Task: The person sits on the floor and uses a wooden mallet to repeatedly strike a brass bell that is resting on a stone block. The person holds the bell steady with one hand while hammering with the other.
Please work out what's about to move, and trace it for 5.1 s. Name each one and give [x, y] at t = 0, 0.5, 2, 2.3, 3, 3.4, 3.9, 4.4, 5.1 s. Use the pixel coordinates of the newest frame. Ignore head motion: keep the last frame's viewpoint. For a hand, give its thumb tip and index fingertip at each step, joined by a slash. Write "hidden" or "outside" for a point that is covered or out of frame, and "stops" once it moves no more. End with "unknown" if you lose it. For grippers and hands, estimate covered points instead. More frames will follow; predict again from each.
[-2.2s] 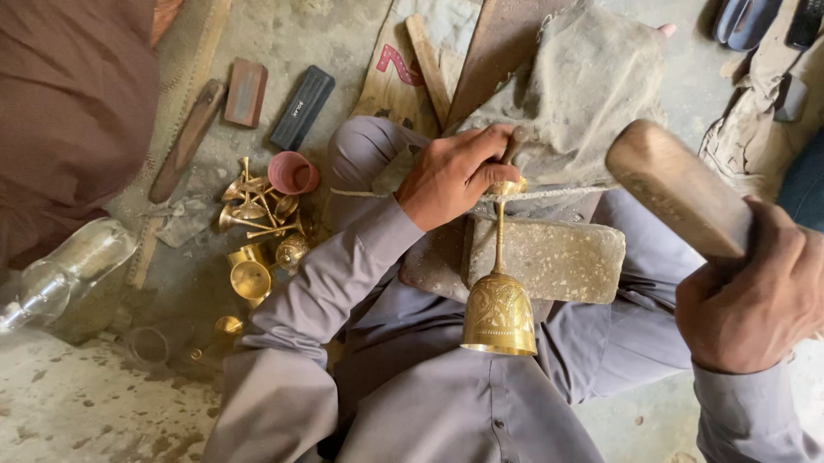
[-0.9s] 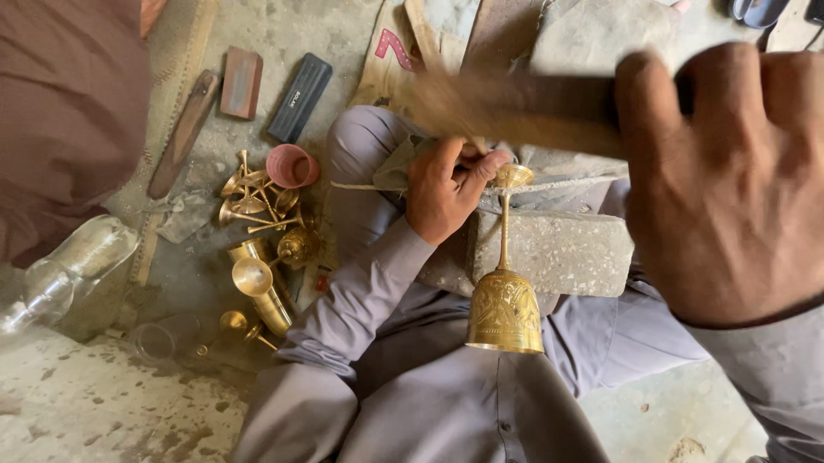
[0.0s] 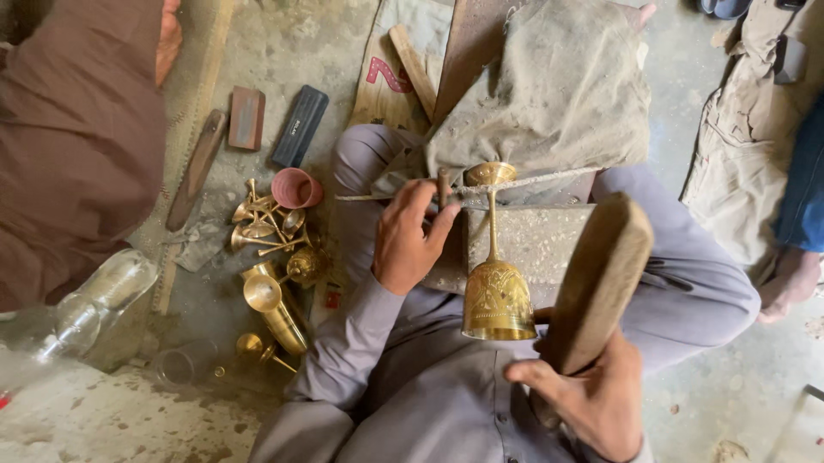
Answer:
wooden mallet stick: [590, 309] [571, 317] [590, 323] [579, 321] [679, 182] [648, 133] [643, 132] [645, 153] [639, 200]
small metal chisel: [444, 190] [449, 202] hidden hidden [489, 164] [488, 163] [493, 160] [483, 162] [469, 163]
engraved brass bell-shaped goblet: [497, 280] [496, 285] [506, 299] [499, 305] [524, 291] [519, 293] [524, 286] [527, 289] [520, 291]
left hand: [454, 206]/[441, 195] [458, 217]/[451, 198] [526, 24]/[506, 29] unknown
right hand: [514, 369]/[546, 322] [522, 340]/[529, 329] [535, 359]/[545, 326] [542, 371]/[544, 338] [707, 223]/[716, 162] [695, 161]/[695, 103] [685, 159]/[669, 96] [689, 171]/[670, 111] [684, 238]/[674, 178]

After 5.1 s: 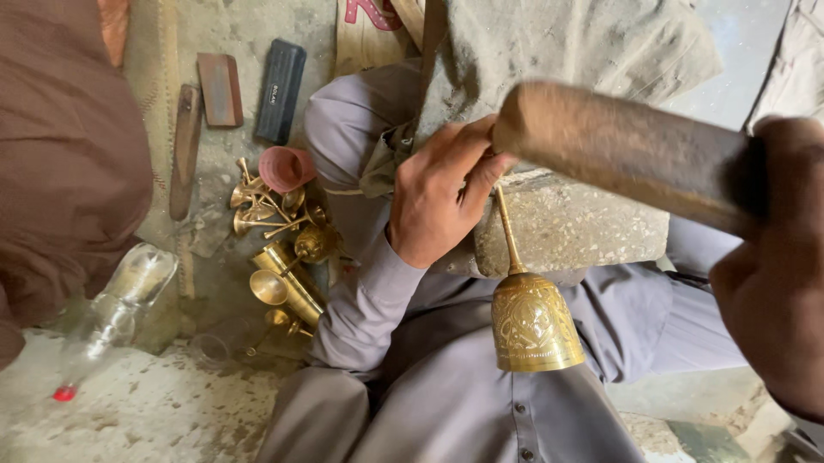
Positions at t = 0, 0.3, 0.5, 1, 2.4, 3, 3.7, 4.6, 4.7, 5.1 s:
wooden mallet stick: [702, 174] [748, 178] [744, 188] [610, 150] [657, 155] [645, 142] [603, 122] [720, 228] [711, 291] [671, 311]
small metal chisel: [460, 141] [452, 143] [455, 153] hidden hidden hidden hidden hidden [483, 146] [428, 133]
engraved brass bell-shaped goblet: [529, 298] [528, 301] [531, 304] [544, 286] [551, 288] [561, 286] [559, 287] [563, 292] [558, 298] [557, 276]
left hand: [504, 154]/[497, 128] [486, 154]/[462, 120] [483, 158]/[465, 136] [501, 155]/[475, 131] [506, 153]/[488, 134] [513, 146]/[498, 127] [516, 151]/[493, 119] [518, 155]/[500, 134] [519, 154]/[506, 146] [466, 138]/[441, 125]
right hand: [766, 227]/[761, 145] [791, 241]/[806, 152] [801, 233]/outside [611, 149]/[607, 81] [592, 135]/[590, 107] [609, 114]/[601, 88] [625, 98]/[644, 85] [662, 219]/[682, 180] [667, 296]/[687, 251] [605, 341]/[647, 313]

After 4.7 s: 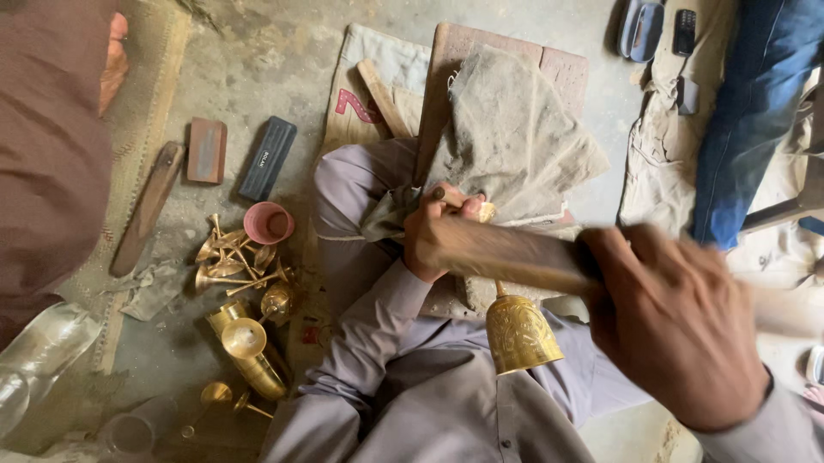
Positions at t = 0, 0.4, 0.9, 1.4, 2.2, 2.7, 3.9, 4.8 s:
wooden mallet stick: [618, 277] [588, 317] [582, 317] [656, 222] [646, 212] [642, 221] [649, 223] [631, 226]
small metal chisel: [451, 199] [418, 183] [455, 180] [494, 187] [486, 187] hidden [486, 190] [490, 187]
engraved brass bell-shaped goblet: [514, 314] [507, 301] [501, 304] [493, 307] [487, 308] [493, 307] [498, 309] [498, 311]
left hand: [478, 205]/[467, 200] [447, 187]/[428, 177] [475, 193]/[461, 161] [500, 203]/[497, 173] [495, 201]/[494, 175] [498, 202]/[498, 175] [497, 204]/[495, 177] [494, 201]/[492, 178]
right hand: [595, 285]/[600, 255] [549, 348]/[573, 323] [546, 356]/[559, 313] [661, 242]/[673, 191] [638, 207]/[644, 190] [625, 216]/[634, 193] [655, 240]/[672, 193] [630, 233]/[648, 186]

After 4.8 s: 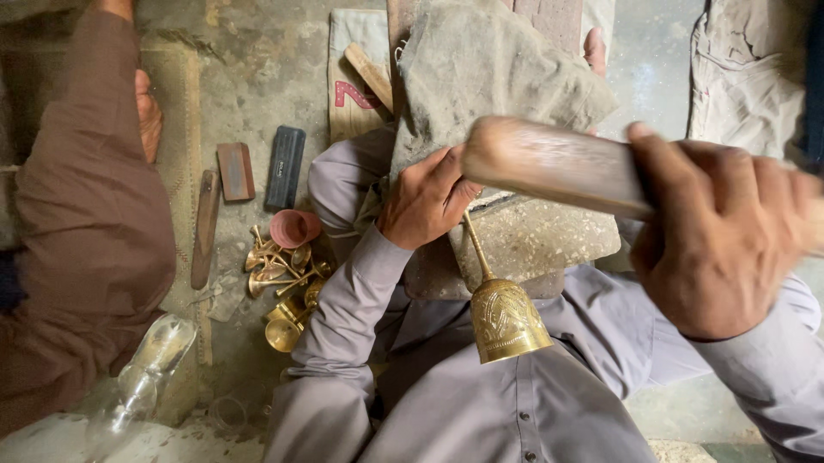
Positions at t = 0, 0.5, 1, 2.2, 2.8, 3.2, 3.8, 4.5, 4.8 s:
wooden mallet stick: [650, 184] [661, 177] [663, 185] [656, 184] [657, 132] [628, 147] [629, 156] [634, 154] [631, 170]
left hand: [483, 178]/[477, 152] [486, 177]/[482, 149] [490, 179]/[485, 153] [488, 178]/[490, 140] [487, 172]/[472, 144] stops
right hand: [659, 190]/[660, 130] [659, 189]/[669, 139] [665, 197]/[677, 156] [684, 207]/[669, 145] [672, 182]/[656, 122] [677, 179]/[617, 102] [674, 166]/[639, 89] [673, 196]/[632, 123] [666, 192]/[625, 130]

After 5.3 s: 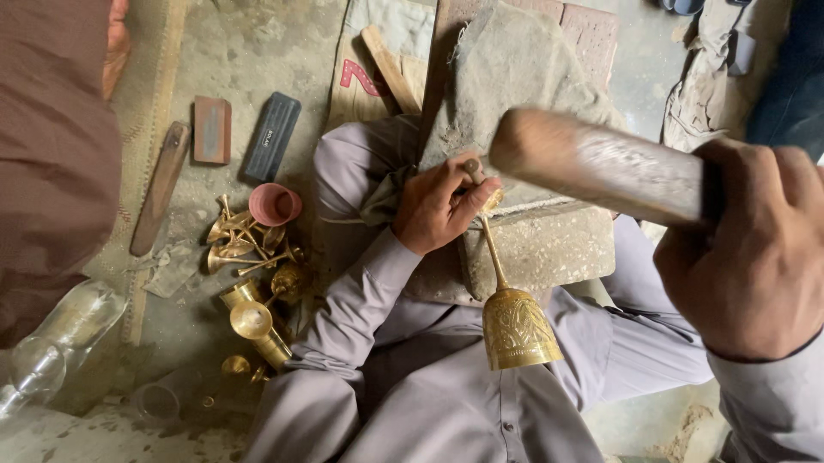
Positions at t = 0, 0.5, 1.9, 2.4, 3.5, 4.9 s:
wooden mallet stick: [682, 186] [660, 180] [664, 143] [659, 148] [653, 184] [651, 180]
engraved brass bell-shaped goblet: [514, 307] [519, 310] [524, 313] [528, 312] stops
left hand: [492, 184]/[481, 162] [487, 191]/[479, 175] [498, 185]/[490, 165] [500, 187]/[492, 163] [481, 196]/[470, 182] [487, 194]/[480, 182]
right hand: [697, 209]/[704, 169] [672, 172]/[669, 145] [683, 123]/[672, 118] [674, 158]/[669, 138] [660, 196]/[658, 132] [627, 170]/[643, 144]

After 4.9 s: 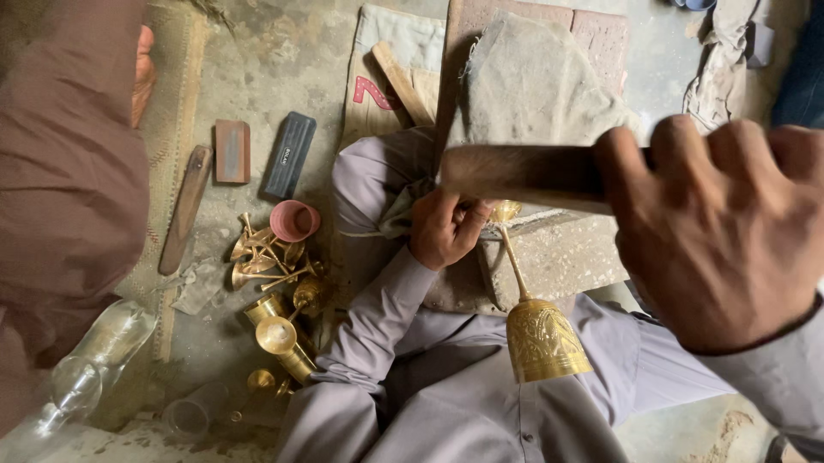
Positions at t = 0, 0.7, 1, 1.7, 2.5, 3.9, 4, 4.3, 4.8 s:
wooden mallet stick: [637, 180] [587, 396] [587, 396] [587, 396] [652, 312] [726, 251] [735, 262] [737, 254] [746, 246]
small metal chisel: hidden [449, 172] [441, 173] [393, 250] [495, 189] [496, 193] [498, 193] [504, 194] [506, 193]
engraved brass bell-shaped goblet: [538, 319] [518, 305] [516, 322] [501, 323] [494, 319] stops
left hand: [489, 201]/[482, 190] [465, 183]/[457, 173] [457, 179]/[449, 170] [412, 249]/[396, 236] [503, 205]/[500, 172] [504, 209]/[498, 180] stops
right hand: [619, 171]/[633, 145] [598, 335]/[646, 311] [519, 389]/[531, 363] [529, 385]/[583, 328] [595, 324]/[621, 303] [648, 233]/[685, 209] [645, 231]/[684, 207] [661, 238]/[698, 210] [656, 238]/[700, 214]

